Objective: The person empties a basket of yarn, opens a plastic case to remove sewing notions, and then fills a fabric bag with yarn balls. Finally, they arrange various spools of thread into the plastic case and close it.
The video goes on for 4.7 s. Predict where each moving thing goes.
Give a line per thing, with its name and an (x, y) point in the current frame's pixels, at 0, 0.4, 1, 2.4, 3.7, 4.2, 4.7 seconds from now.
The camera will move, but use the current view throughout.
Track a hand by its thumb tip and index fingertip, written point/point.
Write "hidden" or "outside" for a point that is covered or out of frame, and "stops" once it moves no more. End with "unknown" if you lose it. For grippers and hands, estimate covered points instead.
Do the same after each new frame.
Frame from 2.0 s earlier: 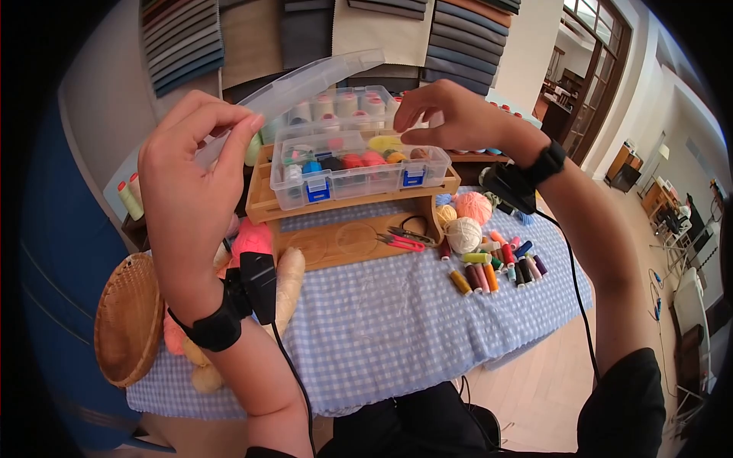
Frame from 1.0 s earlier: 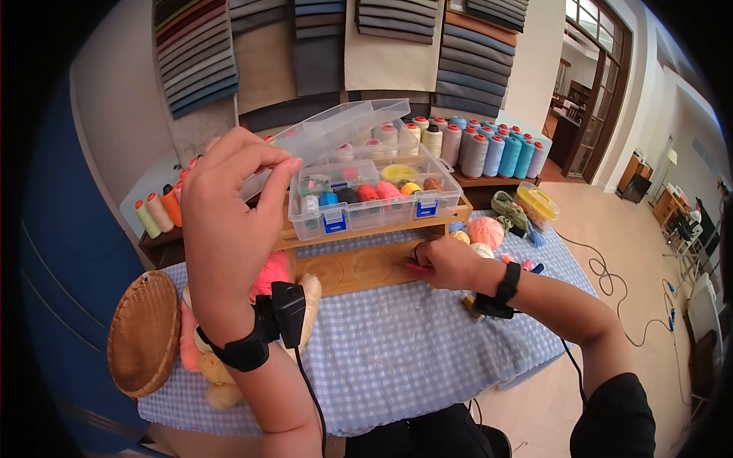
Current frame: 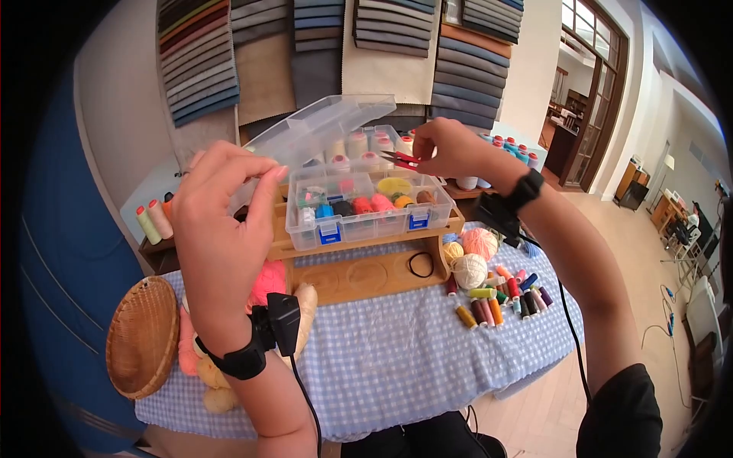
clear plastic case with blue latches: (366, 207) (364, 207) (365, 207) (375, 200) (381, 190) (399, 192) (395, 200)
red and pink thread snips: (401, 159) (393, 175) (395, 183) (432, 331) stops
left hand: (274, 171)/(264, 171) (272, 173)/(262, 172) (278, 175)/(267, 174) (343, 211)/(339, 204) (358, 240)/(325, 178) (372, 236)/(338, 156) (305, 170)/(310, 179)
right hand: (422, 169)/(421, 159) (405, 175)/(403, 167) (404, 181)/(408, 173) (437, 182)/(442, 183) (447, 177)/(447, 178) (470, 159)/(449, 168) (476, 161)/(455, 175)

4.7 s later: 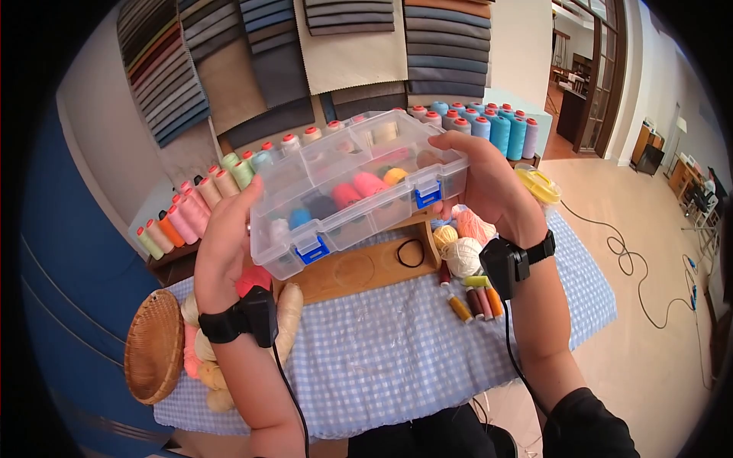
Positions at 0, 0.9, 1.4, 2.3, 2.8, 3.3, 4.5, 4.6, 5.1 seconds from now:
clear plastic case with blue latches: (357, 192) (362, 231) (365, 373) (379, 353) (390, 352) stops
yellow-green thread spool: (474, 281) (474, 281) (474, 281) (474, 281) (474, 281) (474, 281) (473, 280) (474, 281) (354, 349)
left hand: (256, 177)/(271, 183) (253, 181)/(275, 173) (262, 333)/(276, 319) (316, 323)/(326, 323) (408, 408)/(407, 356) (395, 389)/(400, 351) (413, 402)/(418, 370) (413, 402)/(420, 370) (400, 414)/(395, 384)
right hand: (436, 135)/(420, 155) (452, 145)/(442, 152) (459, 180)/(459, 199) (494, 197)/(476, 194) (483, 190)/(482, 187) (476, 207)/(489, 175) (483, 287)/(488, 277) (486, 285)/(488, 275) (368, 348)/(358, 340)

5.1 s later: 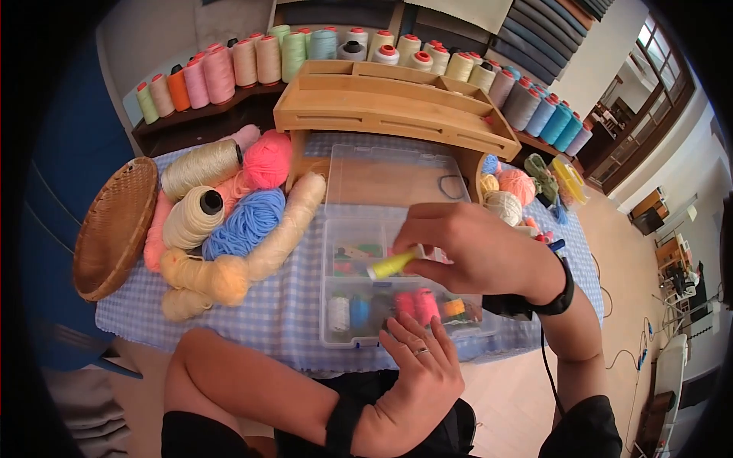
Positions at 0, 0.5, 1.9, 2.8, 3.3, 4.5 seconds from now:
yellow-green thread spool: (392, 266) (342, 257) (336, 242) (332, 245) (333, 251) (335, 256)
orange thread spool: hidden hidden (517, 260) (382, 242) (349, 253) (351, 256)
left hand: (423, 360)/(427, 321) (391, 324)/(377, 315) (356, 315)/(386, 274) (383, 347)/(381, 276) (385, 349)/(369, 279) (371, 311)/(354, 271)
right hand: (419, 267)/(410, 254) (380, 248)/(355, 237) (518, 270)/(526, 259) (378, 215)/(396, 236) (364, 240)/(360, 236) (381, 212)/(383, 214)

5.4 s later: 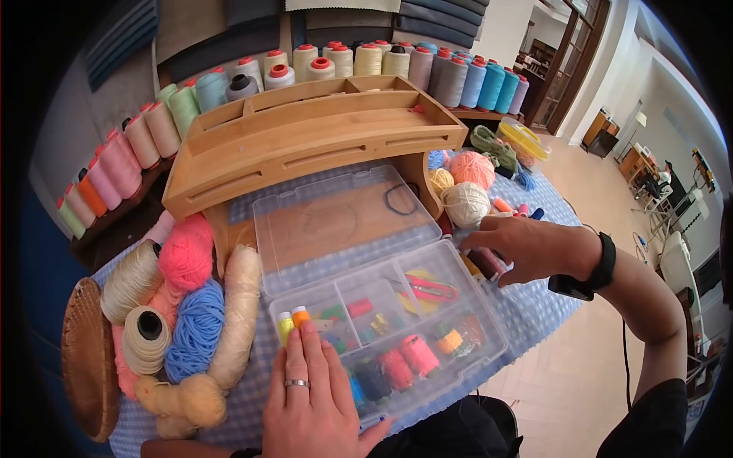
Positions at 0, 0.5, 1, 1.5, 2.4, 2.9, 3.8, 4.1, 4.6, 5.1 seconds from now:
dark brown and pink thread spools: (488, 262) (497, 242) (326, 309) (332, 324) (328, 313) (328, 311) (330, 311) (324, 311) (322, 314) (319, 313)
mustard and green thread spools: (471, 267) (471, 267) (471, 267) (471, 267) (471, 267) (510, 231) (504, 264) (503, 262) (499, 234) (380, 280)
left hand: (378, 418)/(325, 347) (382, 416)/(321, 345) (395, 407)/(327, 340) (394, 413)/(328, 326) (401, 422)/(350, 344) (401, 421)/(349, 342) (397, 414)/(354, 335) (402, 417)/(349, 340) (403, 418)/(348, 341) (407, 416)/(351, 320)
right hand: (502, 284)/(465, 245) (508, 269)/(484, 225) (344, 339)/(339, 297) (360, 336)/(337, 323) (497, 287)/(468, 246) (528, 251)/(506, 213) (515, 278)/(492, 248) (514, 279)/(491, 247) (508, 264)/(492, 210) (390, 316)/(375, 243)

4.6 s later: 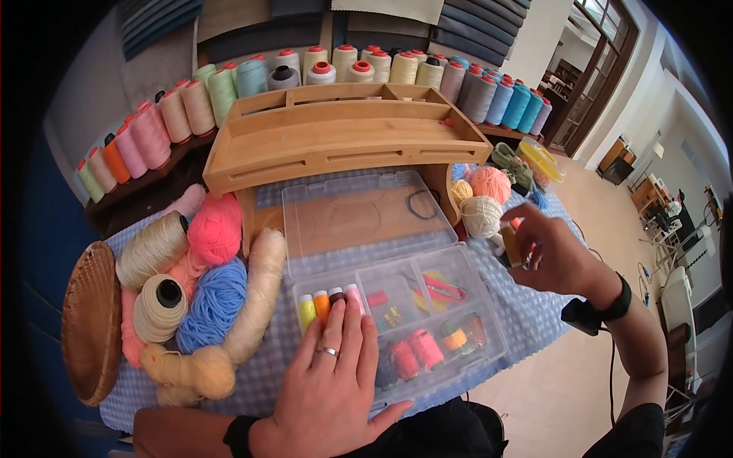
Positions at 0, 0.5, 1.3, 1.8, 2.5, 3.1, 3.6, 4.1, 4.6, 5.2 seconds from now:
mustard and green thread spools: (510, 246) (401, 274) (386, 297) stops
ochre and white thread spools: hidden hidden hidden hidden (504, 236) (510, 230) (510, 230) (511, 221) (419, 290) (414, 291)
left hand: (406, 405)/(366, 327) (413, 401)/(374, 306) (410, 397)/(379, 308) (413, 408)/(395, 313) (410, 404)/(397, 322) unknown
right hand: (515, 274)/(507, 223) (408, 307)/(401, 240) (404, 329)/(387, 271) (418, 302)/(399, 282) (505, 255)/(517, 246) (515, 250)/(508, 210) (510, 252)/(503, 221) (522, 250)/(510, 212) (430, 299)/(423, 245) (429, 308)/(416, 265)

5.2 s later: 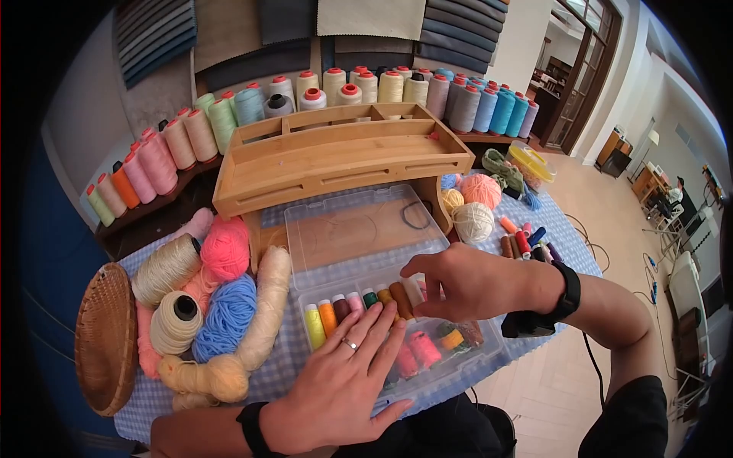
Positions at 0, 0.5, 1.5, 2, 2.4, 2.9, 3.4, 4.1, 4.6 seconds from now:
brown and red thread spools: (514, 245) (514, 245) (516, 245) (514, 244) (520, 235) (453, 276) (441, 288) stops
grey thread spool: (506, 267) (506, 267) (506, 267) (506, 267) (506, 267) hidden hidden hidden (520, 243)
right hand: (423, 310)/(410, 272) (511, 208)/(513, 196) (522, 272)/(514, 236) (516, 269)/(505, 237) (519, 259)/(511, 226) (462, 307)/(442, 259) (466, 305)/(441, 269) (495, 265)/(491, 247) (521, 258)/(516, 239)

